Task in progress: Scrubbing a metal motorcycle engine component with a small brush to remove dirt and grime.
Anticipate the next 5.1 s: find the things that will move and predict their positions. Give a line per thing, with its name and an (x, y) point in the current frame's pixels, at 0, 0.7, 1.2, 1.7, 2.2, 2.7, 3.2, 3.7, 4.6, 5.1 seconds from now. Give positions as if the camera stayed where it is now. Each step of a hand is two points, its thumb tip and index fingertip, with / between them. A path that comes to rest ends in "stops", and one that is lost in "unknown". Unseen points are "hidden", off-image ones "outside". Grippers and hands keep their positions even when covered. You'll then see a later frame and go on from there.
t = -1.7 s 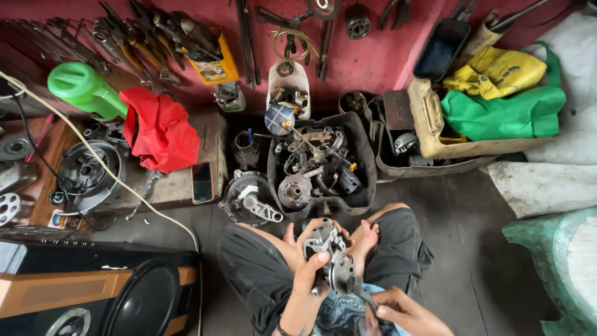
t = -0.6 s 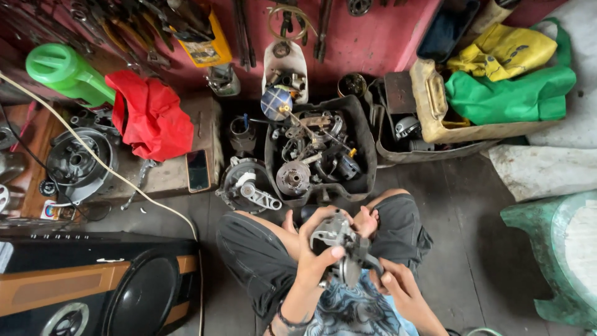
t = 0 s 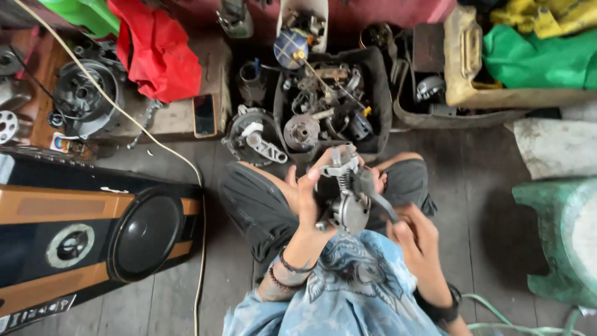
silver metal engine component: (342, 193) (345, 246) (374, 292) (378, 300) (359, 294) (370, 297) (370, 297) (367, 269) (330, 218) (306, 226)
small black brush: (382, 203) (395, 246) (424, 275) (469, 246) (406, 273) (410, 271) (414, 278) (403, 269) (361, 254) (339, 251)
left hand: (306, 172)/(325, 151) (326, 211)/(356, 199) (362, 264)/(386, 252) (364, 264)/(393, 257) (334, 258)/(364, 250) (353, 261)/(380, 253) (358, 263)/(385, 254) (352, 238)/(378, 233) (304, 197)/(324, 186) (275, 208)/(298, 196)
right hand: (395, 223)/(388, 218) (421, 258)/(408, 246) (449, 277)/(446, 262) (501, 253)/(499, 236) (434, 281)/(425, 266) (437, 277)/(428, 261) (432, 287)/(442, 273) (414, 276)/(421, 268) (373, 273)/(366, 260) (353, 268)/(346, 252)

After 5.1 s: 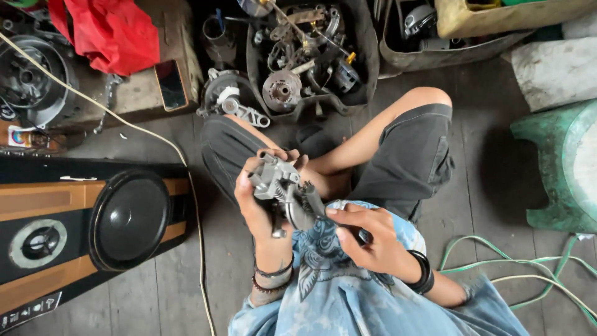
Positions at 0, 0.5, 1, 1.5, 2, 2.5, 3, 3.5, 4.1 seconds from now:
silver metal engine component: (283, 191) (284, 200) (274, 216) (275, 218) (248, 209) (284, 189) (278, 170) (281, 158) (300, 147)
small black brush: (323, 213) (318, 220) (311, 230) (313, 237) (297, 241) (321, 191) (311, 192) (324, 170) (333, 157)
left hand: (244, 177)/(270, 159) (248, 185)/(275, 165) (234, 198)/(263, 189) (237, 204)/(268, 189) (202, 196)/(232, 173) (238, 173)/(275, 161) (248, 150)/(273, 134) (249, 135)/(266, 125) (267, 119)/(282, 115)
right hand: (339, 229)/(329, 213) (331, 239)/(323, 222) (322, 247)/(315, 232) (331, 250)/(319, 233) (321, 255)/(304, 240) (335, 207)/(321, 191) (330, 213)/(322, 196) (335, 189)/(329, 170) (349, 170)/(340, 158)

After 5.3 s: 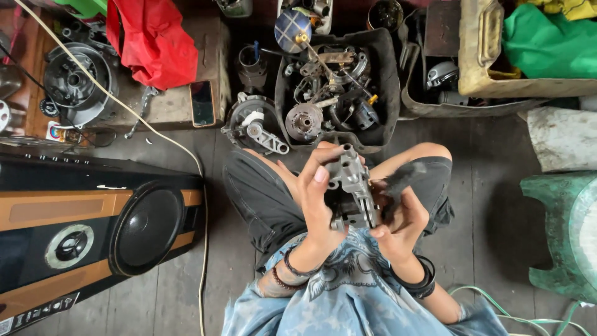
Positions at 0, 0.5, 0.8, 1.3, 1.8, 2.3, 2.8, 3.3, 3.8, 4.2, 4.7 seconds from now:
silver metal engine component: (352, 189) (358, 190) (354, 184) (350, 183) (333, 159) (354, 172) (358, 172) (359, 171) (357, 167) (351, 175) (344, 183)
small black brush: (397, 187) (401, 185) (401, 188) (387, 208) (393, 215) (434, 210) (440, 208) (413, 216) (383, 208) (377, 212) (370, 227)
left hand: (322, 163)/(348, 149) (343, 183)/(362, 161) (328, 167)/(353, 152) (326, 165)/(351, 150) (299, 149)/(330, 128) (335, 183)/(339, 125) (362, 194)/(338, 129) (367, 192)/(337, 129) (355, 181)/(343, 137) (354, 184)/(348, 145) (355, 190)/(338, 159)
right hand: (373, 231)/(378, 183) (383, 222)/(385, 174) (394, 230)/(382, 184) (395, 219)/(394, 209) (402, 225)/(399, 221) (433, 222)/(425, 213) (440, 221)/(434, 204) (415, 239)/(425, 223) (391, 227)/(394, 213) (385, 232)/(391, 216) (370, 241)/(379, 227)

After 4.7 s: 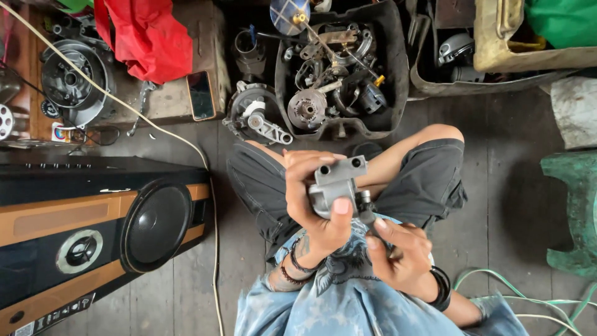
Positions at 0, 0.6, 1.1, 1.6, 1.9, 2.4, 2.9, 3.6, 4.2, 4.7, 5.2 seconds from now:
silver metal engine component: (337, 188) (330, 187) (332, 187) (334, 188) (326, 190) (339, 186) (328, 193) (330, 188) (323, 193) (326, 196) (328, 183)
small black brush: (371, 222) (367, 218) (373, 219) (370, 221) (367, 217) (379, 214) (374, 210) (369, 221) (369, 219) (374, 220) (385, 200)
left hand: (348, 197)/(329, 161) (334, 199)/(318, 162) (337, 198)/(321, 162) (343, 197)/(325, 161) (333, 203)/(317, 165) (351, 194)/(336, 156) (338, 203)/(331, 164) (336, 197)/(323, 159) (325, 207)/(310, 167) (340, 207)/(318, 171) (303, 181)/(306, 144)
right hand: (372, 237)/(381, 223) (372, 234)/(380, 223) (376, 232)/(385, 219) (377, 234)/(385, 222) (373, 234)/(377, 219) (392, 217)/(390, 211) (391, 212)/(382, 207) (381, 229)/(390, 234) (371, 231)/(378, 220) (376, 230)/(386, 216) (400, 219)/(403, 208)

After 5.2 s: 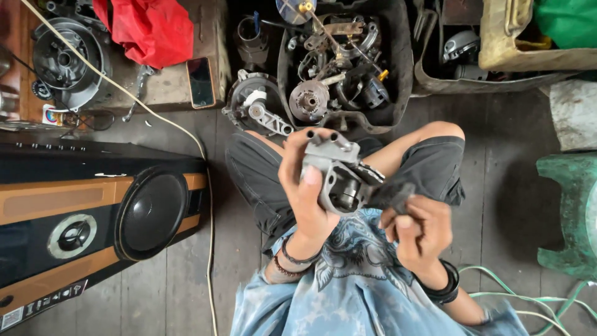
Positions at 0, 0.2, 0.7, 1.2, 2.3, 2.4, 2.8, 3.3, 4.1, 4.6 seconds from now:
silver metal engine component: (340, 175) (345, 176) (344, 189) (356, 195) (356, 198) (366, 207) (346, 181) (350, 173) (368, 166) (376, 173)
small black brush: (392, 197) (381, 200) (366, 210) (374, 209) (379, 205) (388, 204) (374, 197) (389, 200) (403, 183) (398, 192)
left hand: (315, 170)/(318, 134) (327, 175)/(333, 135) (342, 188)/(345, 156) (366, 204)/(366, 171) (367, 203)/(369, 174) (380, 213)/(380, 183) (339, 180)/(346, 147) (344, 172)/(353, 138) (371, 164)/(373, 133) (380, 163)/(384, 143)
right hand: (406, 216)/(410, 206) (387, 218)/(385, 203) (384, 219)/(375, 207) (386, 218)/(386, 221) (380, 213)/(383, 213) (384, 213)/(387, 212) (386, 207)/(389, 206) (398, 219)/(395, 197) (410, 196)/(419, 199) (405, 185)/(402, 192)

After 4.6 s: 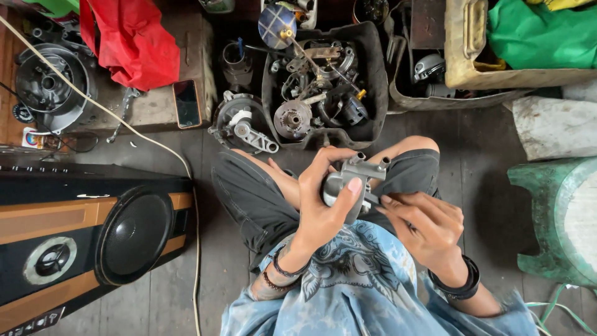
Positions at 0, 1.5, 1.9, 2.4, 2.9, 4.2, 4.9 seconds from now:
silver metal engine component: (353, 186) (348, 193) (349, 190) (356, 200) (274, 181) (287, 151) (312, 184)
small black brush: (377, 203) (380, 211) (381, 209) (391, 219) (386, 196) (381, 191) (319, 248)
left hand: (356, 176)/(358, 157) (358, 200)/(362, 170) (358, 193)/(359, 165) (365, 208)/(371, 178) (251, 174)/(259, 143) (254, 152)/(287, 124) (294, 201)/(317, 155)
right hand: (382, 196)/(380, 202) (396, 224)/(393, 215) (400, 225)/(402, 213) (412, 237)/(407, 222) (401, 218)/(405, 210) (389, 210)/(388, 190) (329, 212)/(319, 196)

